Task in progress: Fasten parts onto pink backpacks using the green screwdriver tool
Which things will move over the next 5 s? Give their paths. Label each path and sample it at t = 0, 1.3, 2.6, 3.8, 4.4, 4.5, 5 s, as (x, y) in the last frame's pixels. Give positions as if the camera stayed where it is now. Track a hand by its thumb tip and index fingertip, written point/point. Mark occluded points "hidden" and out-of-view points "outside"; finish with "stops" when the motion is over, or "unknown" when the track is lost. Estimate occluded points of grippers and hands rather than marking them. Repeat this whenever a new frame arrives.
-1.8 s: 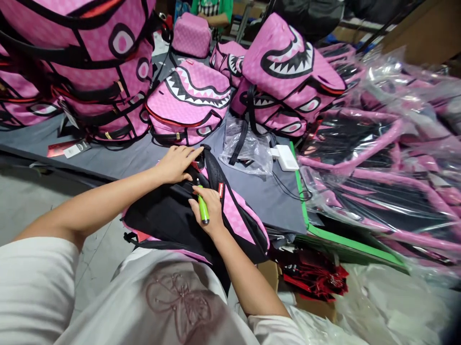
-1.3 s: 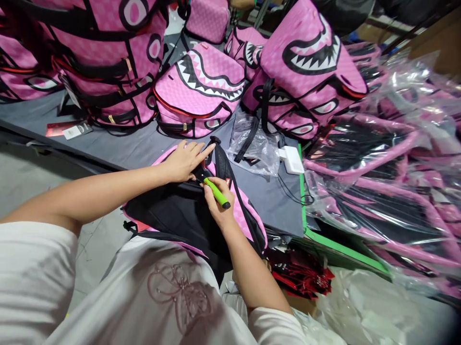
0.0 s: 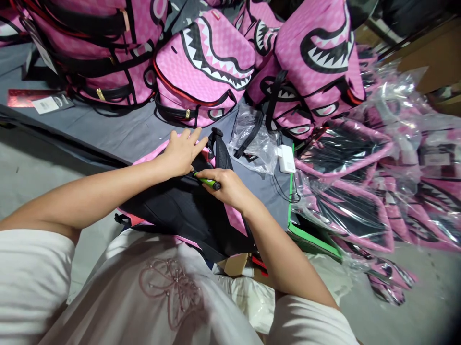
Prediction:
green screwdriver tool: (208, 182) (207, 183) (204, 184) (198, 192) (199, 189) (196, 188) (182, 177)
pink shark backpack: (186, 203) (181, 201) (183, 202) (193, 212) (195, 212) (194, 211) (190, 201)
left hand: (192, 168)/(208, 138) (191, 166)/(204, 140) (192, 166)/(204, 140) (168, 169)/(200, 138) (165, 165)/(188, 129) (163, 163)/(182, 128) (162, 163)/(184, 132)
right hand: (206, 185)/(193, 180) (199, 183)/(195, 178) (199, 184)/(195, 178) (191, 190)/(189, 186) (191, 189)/(190, 184) (189, 187)/(188, 182) (172, 177)/(172, 173)

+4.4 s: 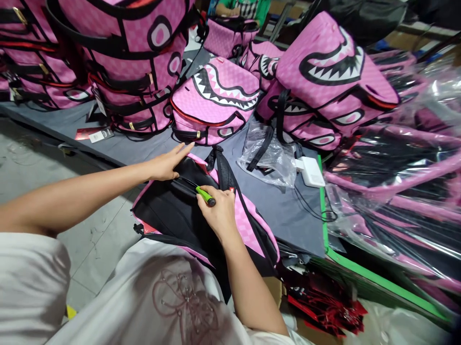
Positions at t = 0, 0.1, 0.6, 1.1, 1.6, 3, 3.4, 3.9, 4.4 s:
green screwdriver tool: (205, 196) (202, 196) (189, 185) (189, 187) (191, 188) (189, 185) (187, 185) (190, 185) (196, 185)
pink shark backpack: (202, 218) (201, 218) (200, 212) (197, 213) (198, 212) (197, 209) (196, 209) (199, 209) (194, 212)
right hand: (198, 196)/(197, 191) (195, 194)/(195, 190) (181, 185)/(181, 182) (182, 186)/(180, 181) (184, 187)/(179, 181) (183, 186)/(180, 181) (183, 186)/(180, 181) (181, 184)/(179, 179) (192, 180)/(191, 180)

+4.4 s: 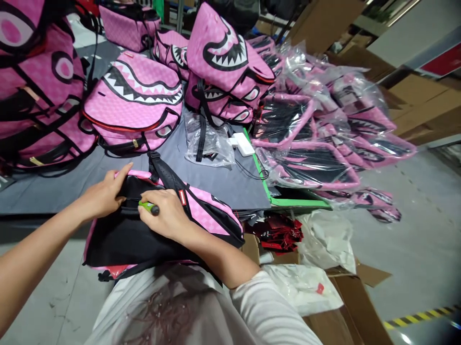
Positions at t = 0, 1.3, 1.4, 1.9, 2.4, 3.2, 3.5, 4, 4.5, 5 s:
green screwdriver tool: (149, 207) (217, 164) (220, 162) (202, 172) (187, 202) (187, 209) (191, 209) (207, 182) (217, 165) (199, 208)
pink shark backpack: (162, 228) (166, 221) (166, 222) (174, 222) (163, 226) stops
black and pink card: hidden hidden hidden (175, 182) (153, 204) (153, 206) (156, 203) (149, 202) (159, 203) (164, 205)
left hand: (124, 194)/(130, 164) (124, 193)/(130, 163) (125, 193)/(130, 163) (152, 184)/(153, 163) (134, 200)/(146, 200) (155, 209)/(158, 210) (158, 208)/(161, 209) (153, 204)/(153, 207) (156, 201)/(165, 202) (164, 208)/(163, 210)
right hand: (143, 204)/(141, 204) (219, 162)/(216, 162) (222, 162)/(218, 162) (180, 178)/(189, 176) (157, 194)/(164, 200) (165, 209)/(163, 214) (164, 212)/(180, 217) unknown

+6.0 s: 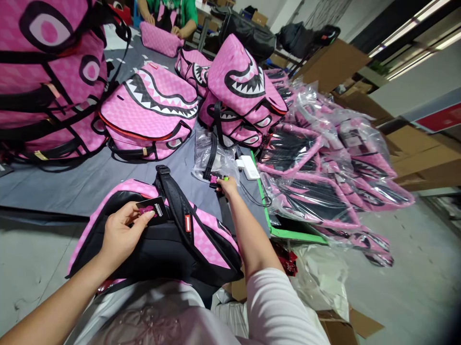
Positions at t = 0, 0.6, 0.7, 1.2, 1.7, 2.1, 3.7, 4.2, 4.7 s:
green screwdriver tool: (224, 189) (223, 179) (224, 180) (215, 189) (182, 220) (155, 215) hidden hidden hidden
pink shark backpack: (158, 238) (158, 238) (158, 238) (158, 238) (155, 248) (155, 243) (149, 251) outside outside
black and pink card: (151, 210) (152, 208) (152, 209) (150, 211) (155, 212) (143, 216) hidden hidden hidden
left hand: (152, 214)/(147, 217) (153, 213)/(149, 213) (153, 213)/(149, 213) (156, 218)/(150, 220) (119, 234)/(92, 205) (121, 235)/(101, 208) (115, 227)/(109, 209) outside outside

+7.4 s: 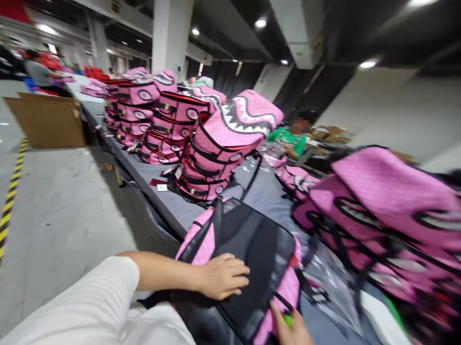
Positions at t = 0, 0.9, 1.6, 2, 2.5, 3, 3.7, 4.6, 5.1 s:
green screwdriver tool: hidden (273, 314) (313, 333) (302, 313) (289, 305) (296, 307) (291, 302) (287, 301) (308, 314)
pink shark backpack: (241, 268) (226, 264) (234, 255) (228, 253) (230, 250) (232, 252) (232, 251) (234, 254) (252, 258)
left hand: (239, 293)/(242, 280) (275, 249)/(267, 237) (259, 277)/(264, 271) (258, 279)/(259, 278) (261, 278)/(258, 276) (259, 277)/(258, 276) (261, 277)/(259, 275) (259, 276)/(260, 277) (271, 282)/(266, 274)

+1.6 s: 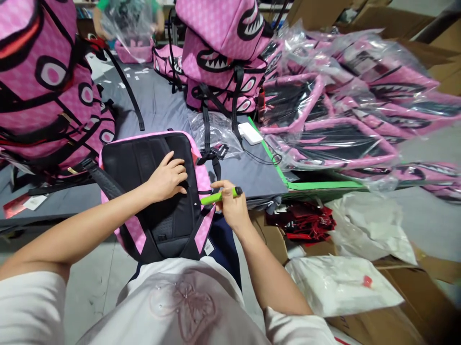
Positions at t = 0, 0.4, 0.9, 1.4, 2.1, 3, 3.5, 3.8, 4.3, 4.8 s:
green screwdriver tool: (218, 196) (212, 187) (206, 189) (208, 185) (206, 184) (204, 186) (210, 190) (244, 196) (240, 190) (224, 216)
pink shark backpack: (155, 196) (151, 199) (152, 195) (153, 195) (152, 195) (156, 196) (153, 197) (175, 212) (204, 222) (207, 221)
left hand: (184, 189)/(184, 182) (184, 191)/(184, 190) (184, 189)/(183, 189) (184, 189)/(182, 189) (184, 188)/(182, 188) (182, 189)/(183, 189) (183, 193)/(174, 193) (206, 209)/(188, 206) (197, 168)/(201, 151) (195, 176)/(205, 141)
right hand: (219, 187)/(210, 186) (197, 182)/(200, 188) (193, 184)/(195, 188) (194, 182)/(195, 188) (193, 181)/(194, 187) (194, 181)/(194, 188) (195, 186)/(195, 191) (214, 195)/(215, 199) (224, 187)/(222, 180) (209, 205)/(206, 194)

